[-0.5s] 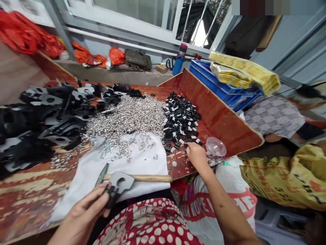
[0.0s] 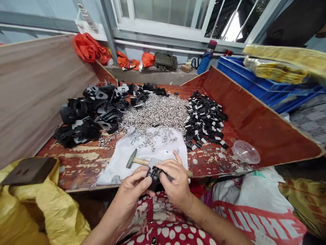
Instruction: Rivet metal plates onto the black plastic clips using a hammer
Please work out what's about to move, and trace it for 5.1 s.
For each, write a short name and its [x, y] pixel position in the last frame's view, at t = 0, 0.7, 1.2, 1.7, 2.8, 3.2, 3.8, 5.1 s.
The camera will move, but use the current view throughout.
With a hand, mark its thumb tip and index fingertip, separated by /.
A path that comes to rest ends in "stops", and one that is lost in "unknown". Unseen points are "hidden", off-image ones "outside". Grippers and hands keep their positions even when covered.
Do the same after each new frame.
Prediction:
wooden-handled hammer: [147, 163] [147, 163] [147, 163] [147, 163] [147, 163] [147, 163] [147, 163] [153, 166]
black clip plate with round hole: [155, 178] [137, 165] [134, 159] [125, 164] [133, 166] [131, 167] [126, 171] [117, 202]
small black plastic clip: [155, 174] [135, 173] [137, 169] [129, 173] [129, 174] [125, 177] [119, 180] hidden
left hand: [155, 177]/[157, 176] [136, 174]/[137, 179] [138, 174]/[138, 172] [129, 177]/[129, 177] [133, 171]/[128, 182] [125, 170]/[126, 176] [115, 168]/[123, 172] [110, 189]/[118, 185]
right hand: [161, 171]/[152, 169] [158, 146]/[151, 148] [163, 141]/[159, 141] [156, 143]/[155, 146] [154, 140]/[151, 138] unknown

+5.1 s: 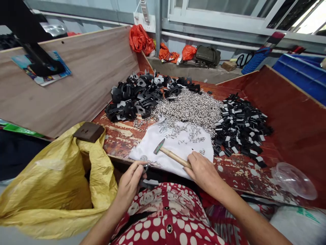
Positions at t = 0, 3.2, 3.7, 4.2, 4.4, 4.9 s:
wooden-handled hammer: [178, 159] [187, 160] stops
small black plastic clip: hidden [273, 164] [286, 181] stops
small black plastic clip: hidden hidden hidden [251, 150] [207, 160] [191, 152]
right hand: [188, 165]/[190, 164] [281, 169]/[279, 162] [244, 148]/[249, 146] [252, 155]/[246, 149] [213, 161]/[204, 154] [196, 156]/[193, 156]

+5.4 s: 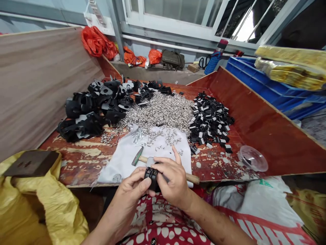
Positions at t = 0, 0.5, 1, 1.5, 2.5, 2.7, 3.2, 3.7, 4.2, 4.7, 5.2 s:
wooden-handled hammer: [145, 160] [145, 160] [145, 160] [145, 160] [145, 160] [145, 160] [145, 160] [157, 174] [148, 180] [157, 169] [158, 167]
black clip plate with round hole: [151, 173] [138, 166] [135, 172] [122, 172] [126, 169] [127, 174] [119, 196] [126, 190] [126, 190] outside hidden
small black plastic clip: [151, 175] [137, 176] [137, 185] [115, 181] [120, 180] hidden hidden hidden hidden hidden hidden
left hand: [154, 177]/[157, 174] [138, 179]/[140, 178] [140, 185]/[135, 191] [118, 178]/[113, 190] [118, 170]/[122, 174] [124, 171]/[123, 179] [111, 198]/[109, 186] [122, 179]/[131, 178] [119, 180]/[129, 184] outside/[14, 233] [98, 123]/[95, 125]
right hand: [158, 172]/[149, 169] [154, 162]/[146, 161] [143, 193]/[147, 191] [131, 147]/[131, 151] [127, 178]/[123, 184] [129, 183]/[125, 189] [140, 180]/[137, 182] [165, 177]/[155, 166] [159, 184]/[148, 170] [158, 170]/[151, 161] [159, 169]/[151, 162]

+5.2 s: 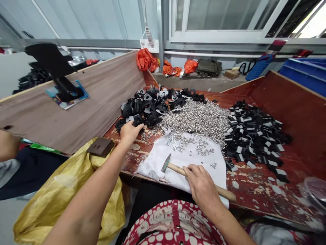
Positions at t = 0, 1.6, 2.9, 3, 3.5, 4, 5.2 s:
black clip plate with round hole: [130, 122] hidden [176, 166] [175, 167] [174, 166] [170, 167] [166, 169]
small black plastic clip: hidden [253, 153] [175, 174] [174, 174] hidden hidden [161, 177]
right hand: [190, 177]/[183, 167] [255, 155]/[247, 148] [191, 152]/[193, 154] [188, 157]/[189, 158] [179, 182]/[171, 177] [180, 182]/[168, 174] [183, 152]/[183, 151]

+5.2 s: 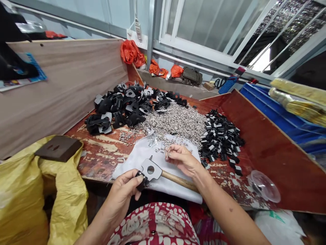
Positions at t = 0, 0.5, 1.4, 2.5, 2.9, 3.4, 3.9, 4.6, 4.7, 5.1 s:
wooden-handled hammer: [176, 179] [176, 179] [176, 179] [176, 179] [176, 179] [176, 179] [176, 179] [171, 178] [173, 177] [180, 187]
black clip plate with round hole: [149, 171] [154, 173] [154, 181] [156, 176] [156, 194] [158, 193] [157, 192] [129, 202] [129, 199] [142, 194]
left hand: [145, 175]/[141, 183] [150, 173]/[150, 180] [149, 170]/[149, 172] [153, 177]/[152, 183] [154, 176]/[155, 181] [155, 175]/[155, 181] [153, 184]/[151, 186] [127, 185]/[129, 183] [127, 183]/[128, 184] [141, 183]/[144, 181]
right hand: [167, 154]/[166, 152] [169, 173]/[156, 174] [152, 184]/[147, 175] [158, 193]/[157, 192] [160, 186]/[158, 189] [158, 185]/[157, 189] [165, 190]/[165, 195] [170, 178]/[173, 177] [174, 180]/[175, 178] [184, 189]/[175, 176]

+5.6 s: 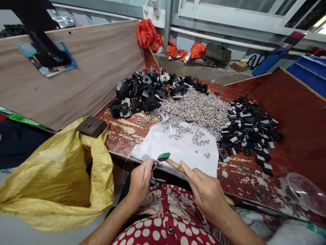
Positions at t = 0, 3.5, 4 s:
wooden-handled hammer: [187, 171] [198, 166] [198, 166]
black clip plate with round hole: hidden [182, 119] [164, 113]
small black plastic clip: hidden [263, 158] [212, 155]
left hand: [151, 162]/[157, 166] [170, 134]/[171, 134] unknown
right hand: [190, 179]/[181, 162] [272, 166]/[265, 162] [221, 154]/[212, 152]

